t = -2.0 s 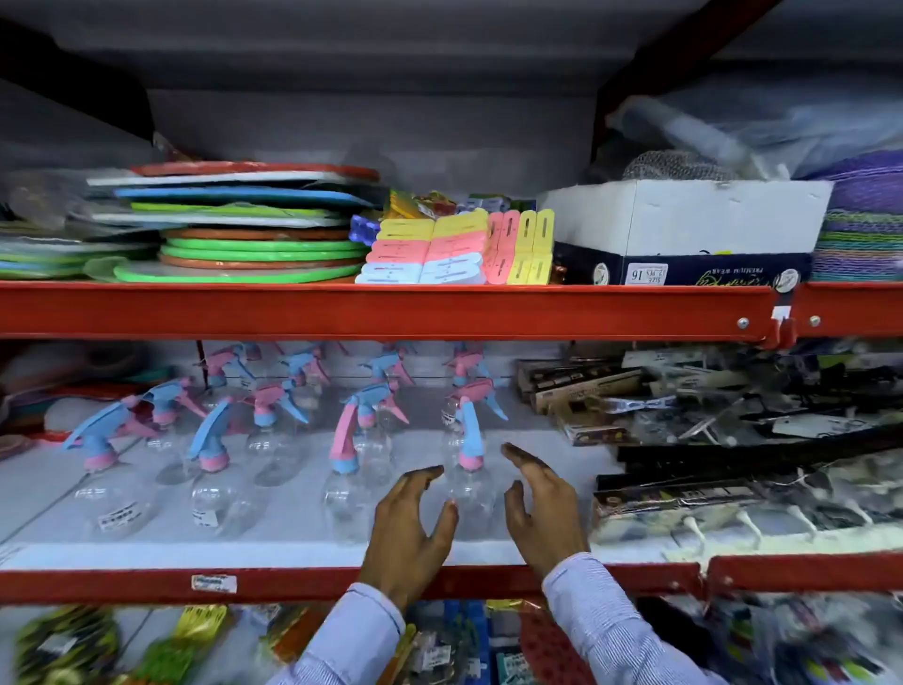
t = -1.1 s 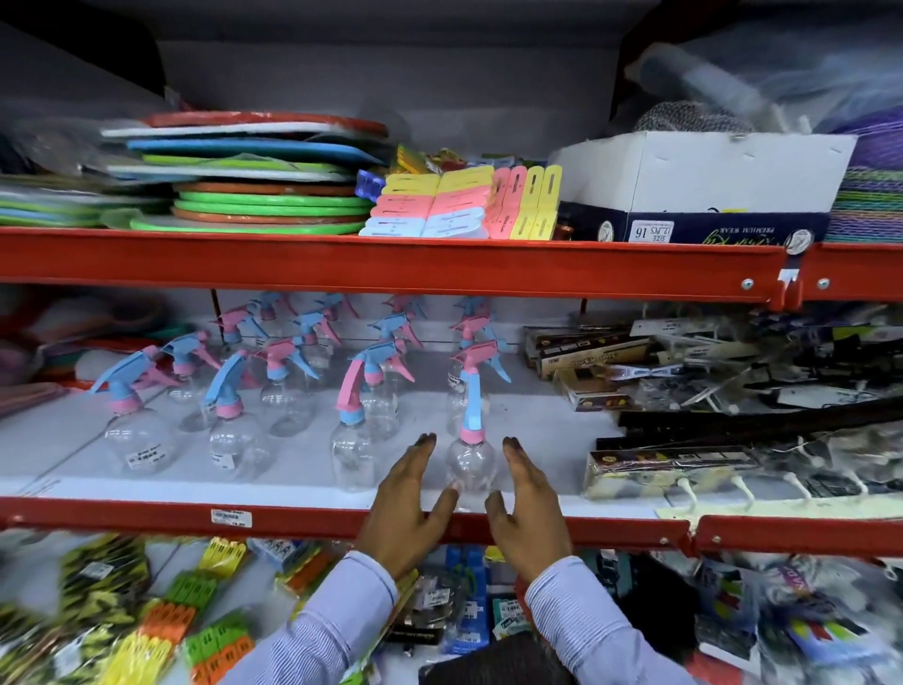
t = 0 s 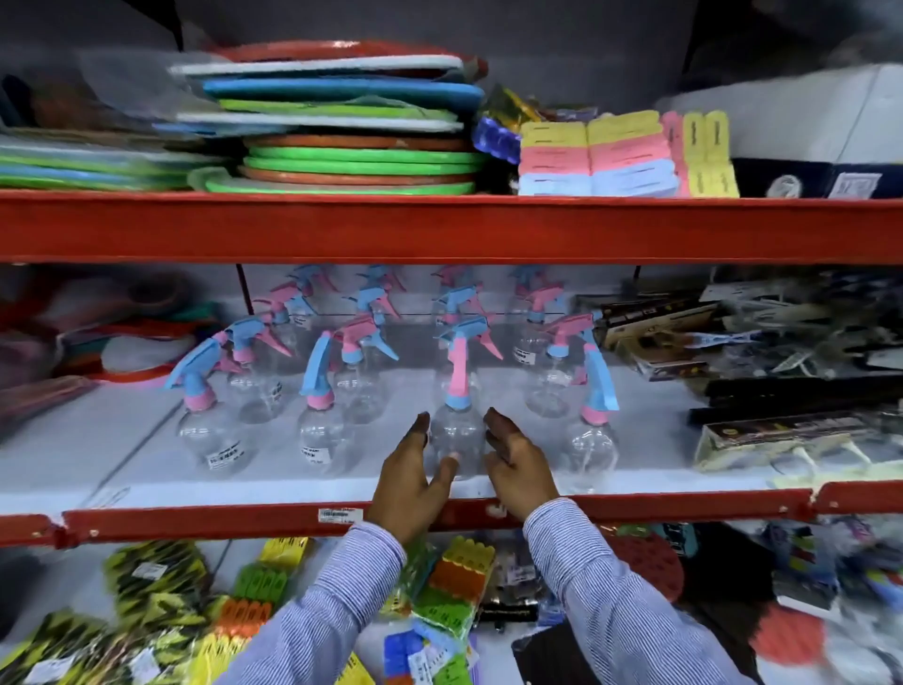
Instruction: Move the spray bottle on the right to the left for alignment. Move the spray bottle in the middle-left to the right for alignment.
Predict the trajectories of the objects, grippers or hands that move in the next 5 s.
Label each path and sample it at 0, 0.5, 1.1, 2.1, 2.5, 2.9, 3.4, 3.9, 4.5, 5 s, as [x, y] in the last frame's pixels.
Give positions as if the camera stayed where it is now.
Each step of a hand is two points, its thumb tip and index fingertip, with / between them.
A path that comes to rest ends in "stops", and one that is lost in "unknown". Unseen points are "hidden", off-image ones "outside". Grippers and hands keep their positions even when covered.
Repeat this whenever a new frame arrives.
clear spray bottle with pink head and blue collar: [457, 411] [464, 427] stops
clear spray bottle with blue head and pink collar: [322, 410] [322, 410] [322, 410] [329, 412] [329, 429] stops
clear spray bottle with blue head and price label: [203, 410] [203, 410] [203, 410] [203, 410] [203, 410] [203, 410] [203, 410] [197, 426] [187, 435] [187, 435]
left hand: [450, 456]/[424, 410] [454, 473]/[437, 430] [358, 539]/[318, 467] [314, 463]/[315, 417] [310, 481]/[310, 431] [231, 521]/[209, 457] [187, 486]/[154, 426] [179, 484]/[177, 425] [155, 493]/[158, 440] [158, 495]/[152, 437]
right hand: [493, 458]/[486, 413] [500, 480]/[489, 432] [423, 528]/[437, 444] [356, 461]/[360, 411] [353, 480]/[363, 424] [299, 513]/[299, 442] [229, 472]/[252, 423] [228, 476]/[231, 428] [211, 491]/[222, 440] [208, 496]/[229, 443]

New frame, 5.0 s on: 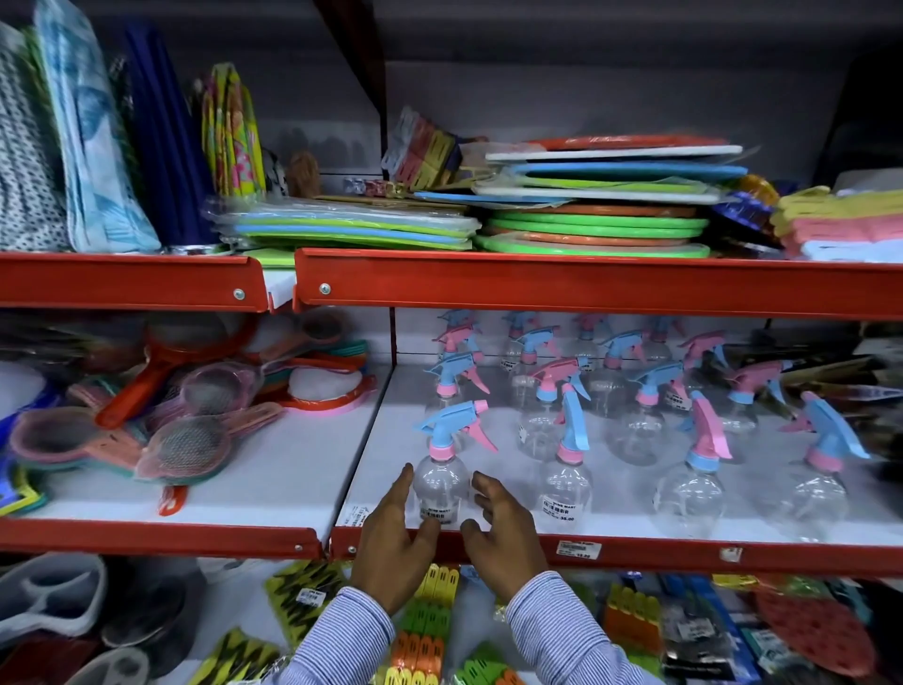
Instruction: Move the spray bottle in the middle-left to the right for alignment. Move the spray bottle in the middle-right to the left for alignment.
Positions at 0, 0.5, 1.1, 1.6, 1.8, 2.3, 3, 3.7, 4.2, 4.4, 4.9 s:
left hand: [431, 515]/[415, 462] [527, 537]/[523, 486] [571, 515]/[546, 463] [573, 517]/[558, 473] [574, 519]/[560, 479] [618, 533]/[630, 502] [705, 524]/[665, 471] [705, 528]/[675, 473] [848, 553]/[839, 506] [870, 543]/[834, 492] [854, 523]/[803, 474]
right hand: [469, 520]/[473, 471] [614, 523]/[604, 488] [606, 527]/[594, 481] [604, 526]/[596, 477] [599, 529]/[595, 475] [712, 559]/[699, 530] [741, 542]/[721, 496] [742, 544]/[723, 493] outside/[897, 513] [859, 521]/[840, 464] [876, 536]/[856, 492]

